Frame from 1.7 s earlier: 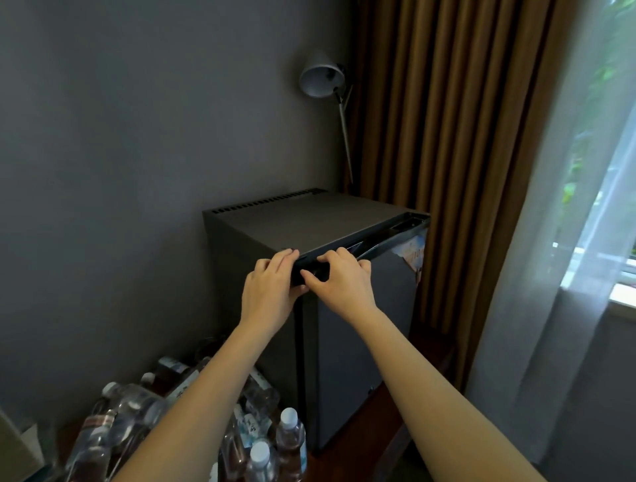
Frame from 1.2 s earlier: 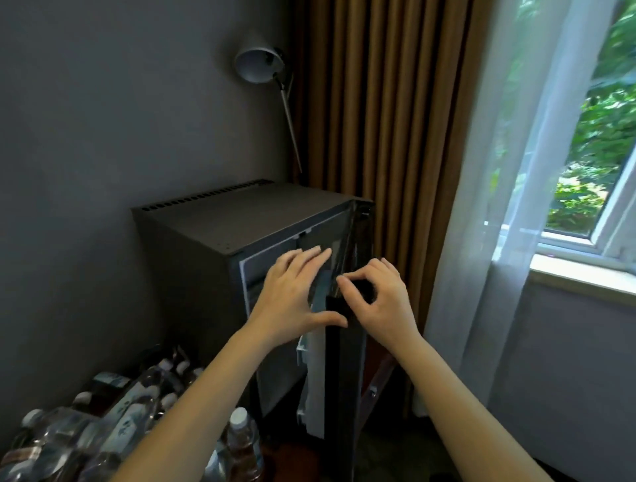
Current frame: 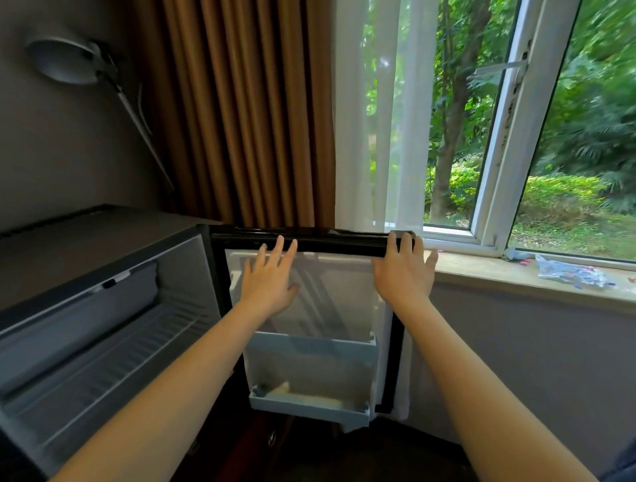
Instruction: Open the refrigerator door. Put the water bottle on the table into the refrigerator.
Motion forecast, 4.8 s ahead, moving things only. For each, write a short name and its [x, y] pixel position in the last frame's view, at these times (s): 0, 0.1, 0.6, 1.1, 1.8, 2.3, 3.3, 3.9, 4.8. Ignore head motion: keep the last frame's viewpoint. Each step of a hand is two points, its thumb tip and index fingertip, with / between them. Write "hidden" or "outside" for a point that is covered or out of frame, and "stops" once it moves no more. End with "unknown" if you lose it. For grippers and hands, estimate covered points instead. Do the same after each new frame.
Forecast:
mini fridge door: [313, 328] [312, 322] [314, 300] [314, 293] [262, 278] stops
clear water bottle with white cap: outside outside outside outside outside outside [148, 410] [146, 316] [148, 294]
left hand: [298, 279]/[293, 237] [292, 274]/[288, 233] [260, 262]/[273, 222] [258, 268]/[260, 235] outside outside [156, 404]/[161, 386] [138, 295]/[141, 292] [164, 319]/[155, 310]
right hand: [379, 258]/[395, 230] [377, 252]/[394, 222] [353, 249]/[357, 212] [327, 269]/[325, 234] outside outside [115, 385]/[119, 378] [138, 318]/[133, 296] [145, 328]/[147, 301]

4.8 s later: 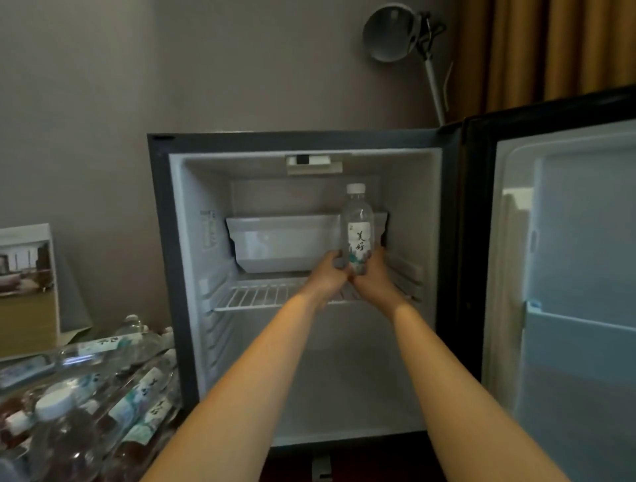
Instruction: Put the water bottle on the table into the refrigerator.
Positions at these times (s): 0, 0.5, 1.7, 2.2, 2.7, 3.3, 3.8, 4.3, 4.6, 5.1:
clear water bottle with white cap: [357, 231] [369, 229] [374, 231] stops
clear water bottle with white cap: outside outside outside outside outside outside [252, 324] [338, 231] [341, 232] [343, 230]
left hand: [360, 269]/[357, 255] [363, 267]/[352, 248] [319, 281]/[334, 256] [98, 377]/[126, 362] outside outside/[50, 465] [261, 352]/[252, 317] [349, 253]/[335, 237] [349, 252]/[333, 232] [349, 247]/[335, 234]
right hand: [340, 271]/[359, 248] [359, 264]/[378, 248] [365, 271]/[366, 253] [189, 380]/[169, 385] outside outside [238, 392]/[256, 347] [326, 276]/[341, 251] [328, 269]/[348, 258] [342, 263]/[355, 270]

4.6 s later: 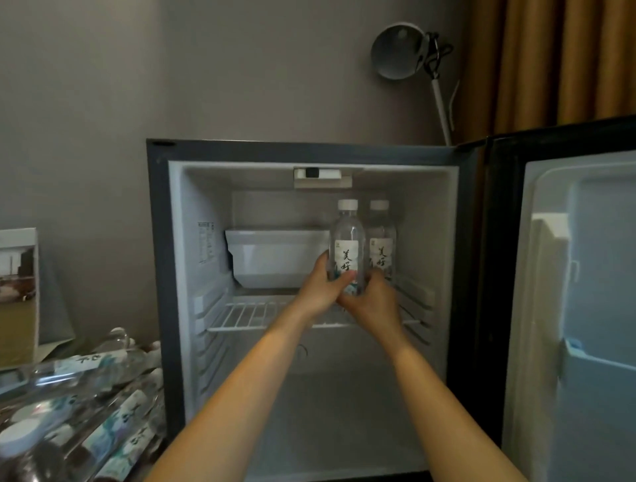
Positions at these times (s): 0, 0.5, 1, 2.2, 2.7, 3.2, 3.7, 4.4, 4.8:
clear water bottle with white cap: hidden hidden hidden outside outside outside [258, 306] [310, 253] [312, 252]
left hand: [356, 270]/[339, 249] [355, 265]/[340, 250] [329, 283]/[327, 272] outside/[72, 481] outside outside [275, 324]/[262, 300] [314, 275]/[304, 256] [310, 279]/[306, 271]
right hand: [332, 288]/[353, 276] [347, 282]/[360, 289] [355, 293]/[352, 292] outside outside outside [248, 369]/[260, 318] [299, 296]/[314, 269] [302, 297]/[324, 284]

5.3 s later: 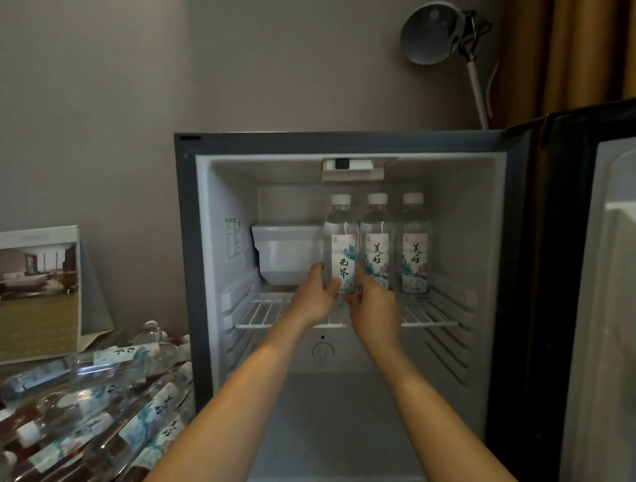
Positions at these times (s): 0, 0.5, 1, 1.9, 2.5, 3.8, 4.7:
clear water bottle with white cap: outside outside outside outside outside [309, 249] [305, 246]
left hand: [339, 275]/[324, 260] [325, 299]/[328, 283] [132, 416]/[146, 414] outside outside [306, 281]/[307, 247] [304, 279]/[303, 261]
right hand: [350, 291]/[351, 265] [351, 298]/[356, 279] [209, 387]/[203, 389] outside outside [294, 299]/[306, 265] [327, 300]/[316, 282]

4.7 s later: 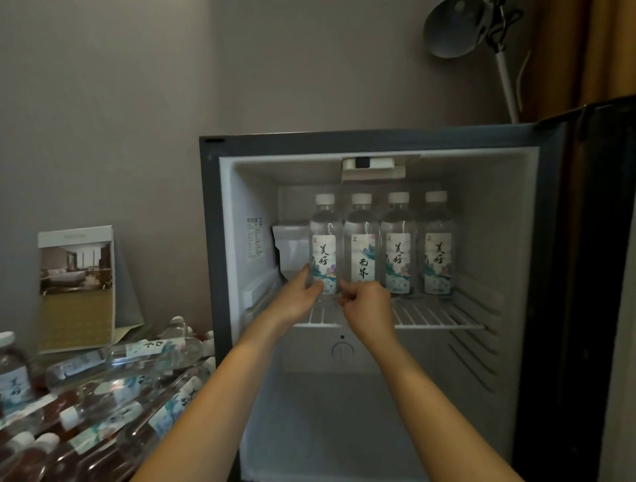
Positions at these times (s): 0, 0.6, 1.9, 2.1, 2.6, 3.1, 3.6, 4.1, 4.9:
clear water bottle with white cap: [166, 413] [166, 413] [166, 406] [158, 409] [126, 353] [265, 272] [302, 250] [291, 246] [292, 246]
left hand: [323, 279]/[323, 260] [316, 282]/[313, 269] [169, 425]/[145, 406] [157, 431]/[140, 409] [130, 401]/[107, 370] [282, 323]/[246, 290] [314, 289]/[291, 263] [303, 278]/[261, 257] [285, 301]/[284, 283]
right hand: [346, 300]/[336, 282] [345, 296]/[337, 284] [164, 431]/[160, 411] [154, 432]/[159, 415] [113, 396]/[165, 330] [262, 292]/[286, 246] [303, 266]/[316, 239] [317, 287]/[304, 267] [314, 294]/[304, 273]

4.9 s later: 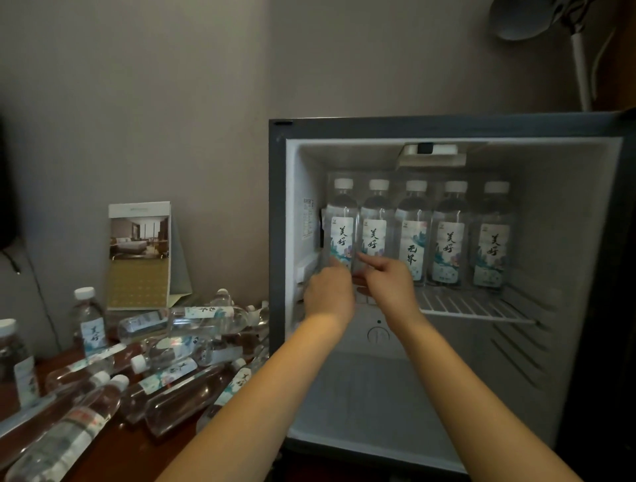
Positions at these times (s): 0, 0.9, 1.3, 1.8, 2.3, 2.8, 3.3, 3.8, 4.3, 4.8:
clear water bottle with white cap: [229, 393] [229, 396] [210, 427] [195, 434] [235, 443] [359, 376] [342, 335] [335, 326] stops
left hand: [333, 279]/[332, 263] [234, 404]/[218, 394] [207, 442]/[197, 428] outside/[182, 436] outside/[228, 443] [365, 438]/[346, 378] [348, 376]/[337, 350] [334, 359]/[325, 331] [345, 380]/[335, 339] [221, 395]/[225, 397]
right hand: [362, 275]/[353, 255] [241, 415]/[227, 423] [212, 427]/[210, 422] [176, 473]/[228, 388] outside/[250, 407] [346, 410]/[369, 361] [335, 356]/[351, 329] [327, 341]/[344, 319] [341, 346]/[359, 332] [267, 414]/[266, 440]

